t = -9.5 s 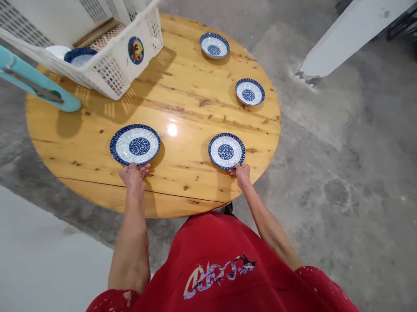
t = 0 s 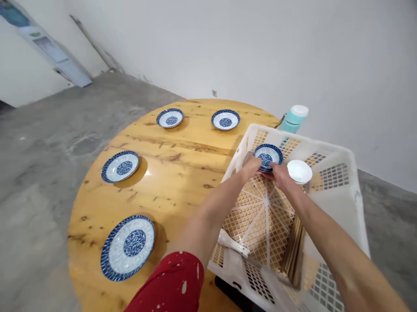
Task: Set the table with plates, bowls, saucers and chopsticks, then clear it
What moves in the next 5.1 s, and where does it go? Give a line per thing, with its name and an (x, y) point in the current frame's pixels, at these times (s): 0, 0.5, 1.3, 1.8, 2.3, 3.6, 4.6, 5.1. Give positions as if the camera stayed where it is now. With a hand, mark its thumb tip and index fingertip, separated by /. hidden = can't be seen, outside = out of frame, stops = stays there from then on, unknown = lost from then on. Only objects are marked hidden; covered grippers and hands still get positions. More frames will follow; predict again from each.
small blue and white bowl: (268, 157) (281, 160) (175, 159) (174, 157) stops
right hand: (269, 163)/(270, 161) (276, 172)/(281, 168) (177, 169)/(177, 164) (176, 166)/(178, 160) (174, 162)/(179, 165) outside (4, 295)/(31, 285) (65, 216)/(74, 216)

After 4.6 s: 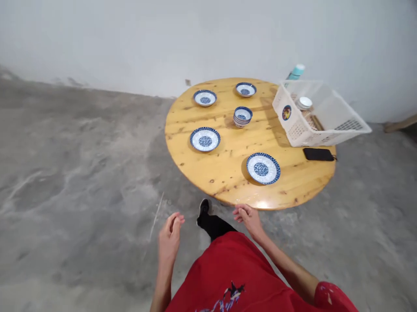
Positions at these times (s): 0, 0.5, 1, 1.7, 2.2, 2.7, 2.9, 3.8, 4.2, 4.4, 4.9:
small blue and white bowl: (243, 114) (243, 114) (243, 114) (243, 116) (252, 111) (267, 162) (266, 165) stops
small blue and white bowl: hidden hidden hidden hidden (243, 114) (243, 114) (243, 114) (243, 114) (243, 114) (241, 116) (234, 104)
left hand: (178, 219)/(180, 215) (179, 155)/(180, 159) (216, 112)/(215, 117) (236, 109)/(233, 113) unknown
right hand: (238, 209)/(236, 209) (221, 165)/(218, 168) (246, 135)/(243, 139) (249, 118)/(247, 122) (258, 119)/(255, 123) (271, 171)/(268, 174) (269, 175)/(266, 177) (272, 146)/(268, 151) (250, 121)/(248, 125) (249, 119)/(248, 124) (240, 112)/(238, 117)

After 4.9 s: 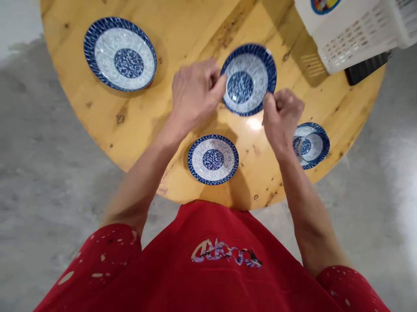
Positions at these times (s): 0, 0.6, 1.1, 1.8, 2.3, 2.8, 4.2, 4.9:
small blue and white bowl: (248, 80) (215, 161) (215, 161) (213, 164) stops
left hand: (220, 79)/(217, 92) (202, 167)/(200, 173) (202, 166)/(200, 171) (173, 169)/(175, 169) (169, 237)/(173, 233) (141, 246)/(146, 242) (156, 46)/(153, 61) (232, 60)/(226, 61)
right hand: (268, 96)/(273, 114) (232, 169)/(235, 178) (230, 167)/(234, 176) (242, 180)/(242, 189) (230, 227)/(231, 231) (207, 240)/(209, 242) (222, 116)/(214, 122) (249, 89)/(244, 100)

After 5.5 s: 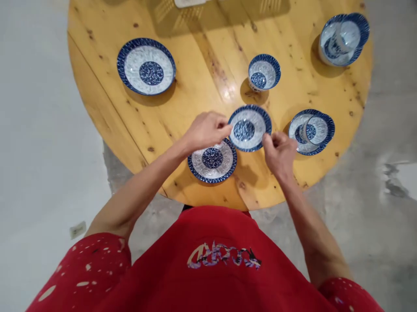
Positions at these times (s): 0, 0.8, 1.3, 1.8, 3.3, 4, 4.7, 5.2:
small blue and white bowl: (249, 128) (214, 159) (211, 160) stops
small blue and white bowl: (264, 73) (264, 73) (264, 73) (264, 73) (263, 75) (146, 57) (139, 63) (141, 66)
left hand: (227, 128)/(221, 138) (197, 156)/(192, 162) (194, 148)/(189, 156) (173, 145)/(171, 154) (248, 72)/(249, 72) (125, 51)/(123, 59) (124, 58)/(122, 60) (126, 60)/(133, 63)
right hand: (266, 135)/(271, 150) (225, 168)/(229, 181) (228, 169)/(231, 183) (232, 171)/(231, 181) (265, 89)/(265, 89) (166, 70)/(165, 77) (157, 75)/(157, 79) (156, 77)/(156, 81)

